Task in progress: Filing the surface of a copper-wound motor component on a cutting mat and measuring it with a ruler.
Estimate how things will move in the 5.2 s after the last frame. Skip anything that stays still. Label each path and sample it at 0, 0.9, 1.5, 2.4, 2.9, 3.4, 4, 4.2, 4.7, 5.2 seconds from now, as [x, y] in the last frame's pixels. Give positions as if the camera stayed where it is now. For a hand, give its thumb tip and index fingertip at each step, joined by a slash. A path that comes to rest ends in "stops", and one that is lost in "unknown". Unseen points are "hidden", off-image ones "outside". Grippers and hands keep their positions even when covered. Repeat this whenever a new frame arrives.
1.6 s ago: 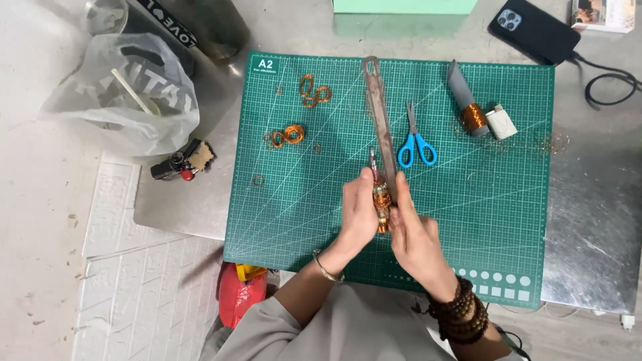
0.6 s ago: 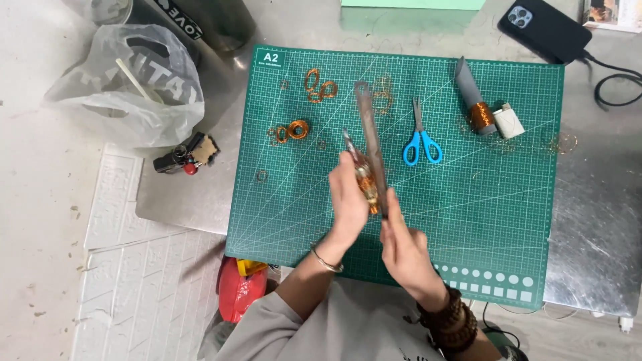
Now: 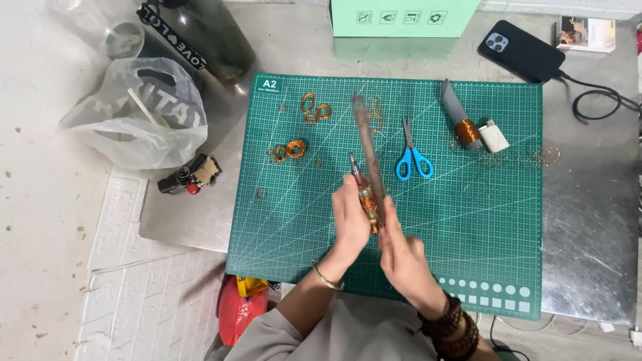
copper-wound motor armature: [367, 201] [370, 198] [350, 183] [363, 197] [366, 194] [377, 207] [348, 181] [359, 174] [375, 183] [394, 174]
long flat metal file with black handle: [374, 178] [378, 165] [384, 183] [370, 176] [378, 174] [385, 165] [442, 170] [444, 176] stops
left hand: [346, 176]/[368, 200] [349, 177]/[377, 190] [330, 160]/[355, 170] [345, 171]/[365, 189] [349, 169]/[372, 183] [360, 178]/[380, 208] [326, 166]/[362, 170] [366, 179]/[367, 163] [382, 193]/[386, 169] [391, 198]/[391, 161]
right hand: [380, 238]/[388, 201] [389, 232]/[392, 196] [399, 240]/[401, 202] [388, 238]/[387, 201] [386, 235]/[387, 198] [396, 220]/[397, 183] [447, 200]/[463, 173] [401, 210]/[395, 197] [387, 205]/[380, 211] [407, 194]/[390, 208]

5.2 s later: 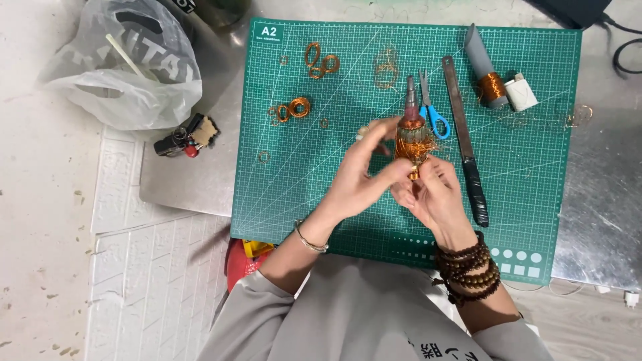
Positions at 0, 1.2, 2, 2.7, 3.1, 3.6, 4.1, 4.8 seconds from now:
copper-wound motor armature: [413, 135] [432, 166] [419, 149] [398, 142] [400, 146] [429, 147] [420, 157] [458, 166]
left hand: [409, 162]/[411, 121] [387, 186]/[380, 166] [394, 139]/[386, 154] [385, 167]/[392, 157] [357, 131]/[360, 121] [346, 131]/[362, 116] [378, 154]/[373, 125] [366, 172]/[366, 130]
right hand: [425, 158]/[406, 173] [457, 189]/[471, 186] [440, 167]/[436, 197] [400, 164]/[389, 186] [393, 174]/[380, 186] [421, 176]/[409, 186] [419, 184]/[407, 196] [455, 193]/[441, 204]

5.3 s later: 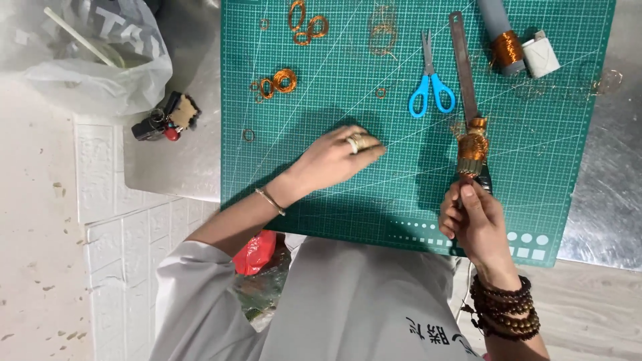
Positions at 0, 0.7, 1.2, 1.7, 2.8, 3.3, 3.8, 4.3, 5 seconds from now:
copper-wound motor armature: [471, 154] [495, 158] [482, 159] [484, 166] [446, 156] [448, 155] [452, 150] [450, 135] [398, 146]
long flat metal file with black handle: [469, 109] [469, 109] [469, 109] [469, 109] [469, 109] [469, 109] [469, 109] [484, 126] [447, 150]
left hand: [371, 151]/[382, 146] [358, 103]/[358, 87] unknown
right hand: [464, 186]/[454, 201] [485, 189]/[473, 205] [475, 192]/[467, 209] [481, 201]/[476, 218] [442, 183]/[430, 199] [475, 162]/[452, 138] [477, 184]/[495, 165] [493, 177]/[501, 166] [472, 191]/[466, 172]

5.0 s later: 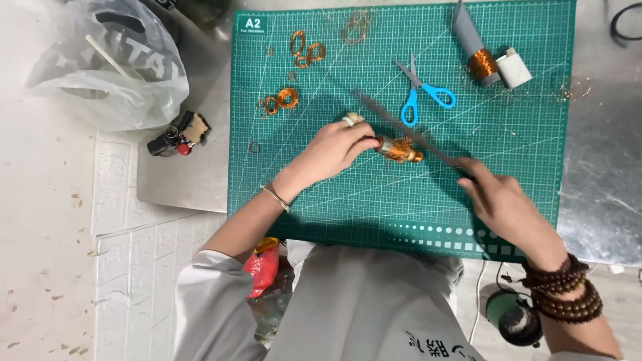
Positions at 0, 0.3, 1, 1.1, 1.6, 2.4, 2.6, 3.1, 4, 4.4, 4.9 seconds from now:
copper-wound motor armature: [392, 149] [386, 155] [390, 135] [390, 134] [367, 132] [384, 138] [374, 121] [382, 125] [394, 140] [387, 133] [373, 124]
long flat metal file with black handle: [437, 152] [409, 159] [408, 144] [411, 144] [407, 143] [395, 135] [398, 141] [409, 136] [411, 134] [425, 130] [406, 149]
left hand: [375, 146]/[373, 143] [369, 154]/[367, 144] [372, 132]/[370, 141] [368, 128]/[368, 136] [330, 90]/[353, 112] [342, 81]/[378, 104] [339, 74]/[368, 94] [343, 76]/[373, 100] [364, 87]/[390, 114] [352, 83]/[381, 109] [341, 79]/[367, 97]
right hand: [462, 187]/[456, 170] [432, 183]/[441, 192] [430, 170]/[435, 187] [431, 170]/[436, 189] [425, 178]/[416, 197] [412, 172]/[403, 189] [412, 179]/[407, 195] [419, 175]/[413, 192] [420, 171]/[411, 190] [432, 175]/[420, 195] [420, 190]/[420, 199]

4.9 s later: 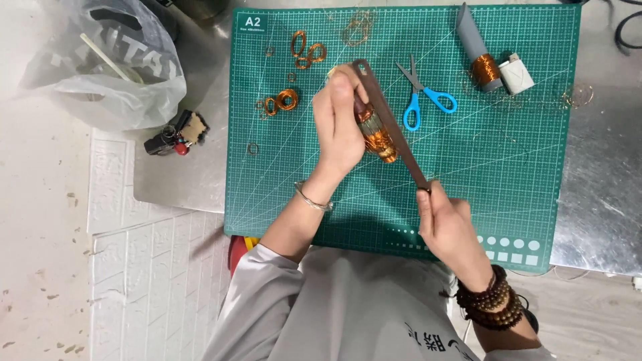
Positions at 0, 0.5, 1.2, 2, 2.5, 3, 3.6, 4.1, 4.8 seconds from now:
copper-wound motor armature: [374, 132] [378, 125] [360, 110] [397, 141] [374, 130] [408, 145] [394, 145] [386, 140] [393, 151]
long flat metal file with black handle: [406, 154] [419, 161] [402, 155] [425, 158] [401, 159] [468, 111] [432, 136] [412, 159] [405, 151]
left hand: [343, 87]/[368, 105] [339, 73]/[367, 97] [305, 61]/[340, 77] [353, 85]/[381, 113] [337, 73]/[363, 99] [379, 114]/[397, 130] [373, 105]/[362, 143] [359, 90]/[350, 137] [374, 103]/[364, 149]
right hand: [420, 196]/[420, 205] [427, 199]/[423, 209] [417, 191]/[415, 199] [426, 195]/[421, 211] [415, 193]/[411, 210] [440, 152]/[429, 139] [441, 179]/[425, 188] [424, 195]/[417, 206] [420, 184]/[415, 198]

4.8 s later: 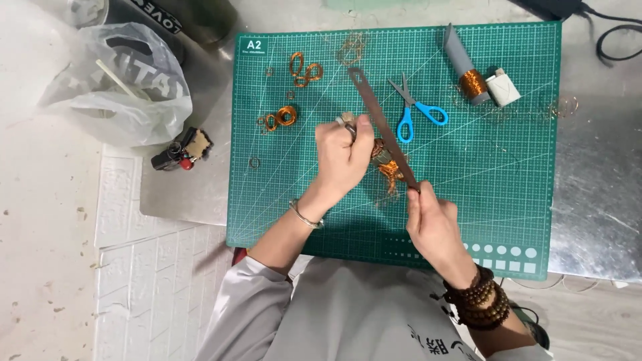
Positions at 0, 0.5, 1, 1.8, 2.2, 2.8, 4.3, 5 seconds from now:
copper-wound motor armature: [384, 160] [399, 159] [398, 159] [382, 140] [373, 120] [371, 145] [370, 144] [362, 141]
long flat metal file with black handle: [399, 160] [424, 146] [423, 151] [448, 151] [412, 141] [381, 129] [378, 125] [377, 149]
left hand: [364, 116]/[357, 159] [378, 121]/[372, 163] [374, 156]/[380, 145] [372, 127]/[374, 125] [354, 90]/[365, 90] [355, 127]/[368, 103] [358, 137]/[362, 117] [351, 123]/[358, 109]
right hand: [414, 192]/[411, 206] [416, 174]/[424, 184] [441, 177]/[440, 168] [459, 178]/[449, 177] [420, 178]/[413, 162] [387, 182]/[393, 137] [384, 187]/[387, 143] [388, 196]/[388, 158]

